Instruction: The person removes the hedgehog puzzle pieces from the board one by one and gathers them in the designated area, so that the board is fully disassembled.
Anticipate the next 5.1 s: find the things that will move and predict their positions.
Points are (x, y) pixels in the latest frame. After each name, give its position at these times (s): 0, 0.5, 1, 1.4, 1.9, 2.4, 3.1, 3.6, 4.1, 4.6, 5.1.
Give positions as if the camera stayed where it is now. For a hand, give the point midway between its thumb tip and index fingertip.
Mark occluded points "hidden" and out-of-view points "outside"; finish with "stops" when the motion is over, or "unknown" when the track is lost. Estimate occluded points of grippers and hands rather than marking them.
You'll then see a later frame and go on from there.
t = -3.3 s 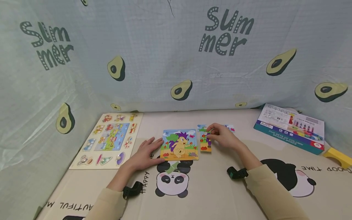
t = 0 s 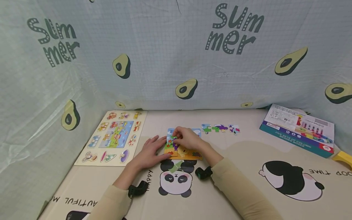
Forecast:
puzzle piece with red flowers and purple spines: (173, 142) (173, 141) (173, 141) (173, 141) (174, 140) (174, 141) (181, 136) (201, 135) (208, 135) stops
right hand: (171, 139) (172, 139) (172, 138) (172, 138) (171, 140) (170, 143) (178, 135) (198, 134) (205, 134) stops

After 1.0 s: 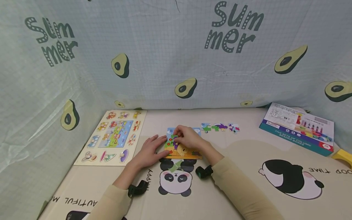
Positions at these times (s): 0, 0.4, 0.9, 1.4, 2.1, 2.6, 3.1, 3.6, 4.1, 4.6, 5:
puzzle piece with red flowers and purple spines: (173, 141) (173, 140) (174, 140) (174, 141) (180, 136) (201, 134) (207, 134) (208, 135) stops
right hand: (172, 137) (172, 138) (171, 140) (170, 142) (178, 134) (198, 133) (205, 133) (206, 134) stops

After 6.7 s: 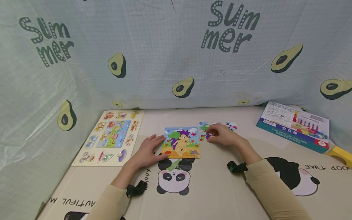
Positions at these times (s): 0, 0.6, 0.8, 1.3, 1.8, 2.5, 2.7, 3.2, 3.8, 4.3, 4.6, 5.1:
puzzle piece with hedgehog face and body: (181, 142) (181, 142) (181, 142) (181, 142) (181, 142) (181, 142) (181, 143) (181, 141) (180, 139) (181, 137) (184, 135) (196, 131)
right hand: (205, 137) (204, 133) (198, 132) (185, 133) (177, 138) (177, 141) (177, 141) (177, 140) (176, 137) (176, 133) (179, 129) (192, 125)

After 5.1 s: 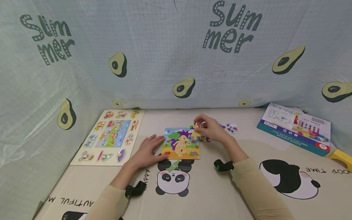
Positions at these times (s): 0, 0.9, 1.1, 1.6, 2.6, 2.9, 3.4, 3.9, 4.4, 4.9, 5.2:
puzzle piece with hedgehog face and body: (196, 132) (216, 138) (217, 139) (219, 139) stops
right hand: (192, 126) (213, 132) (214, 132) (216, 134) (216, 139) (216, 139) (215, 138) (215, 138) (207, 134) (192, 136) (188, 139)

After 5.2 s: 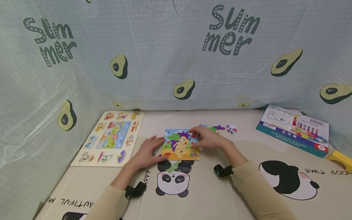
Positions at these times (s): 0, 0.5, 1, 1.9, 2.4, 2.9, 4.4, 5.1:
blue-green edge puzzle piece with flowers: (193, 144) (193, 144) (192, 143) (192, 141) (192, 141) (192, 141) (222, 135) (232, 138)
right hand: (187, 140) (186, 143) (186, 144) (186, 141) (187, 140) (186, 140) (219, 134) (228, 135)

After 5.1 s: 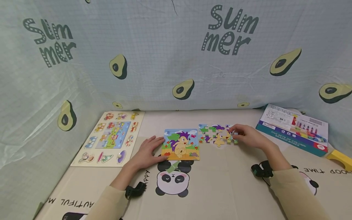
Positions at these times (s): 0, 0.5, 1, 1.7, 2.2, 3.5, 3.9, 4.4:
right hand: (228, 135) (228, 136) (230, 136) (231, 139) (231, 139) (221, 130) (201, 128) (177, 138)

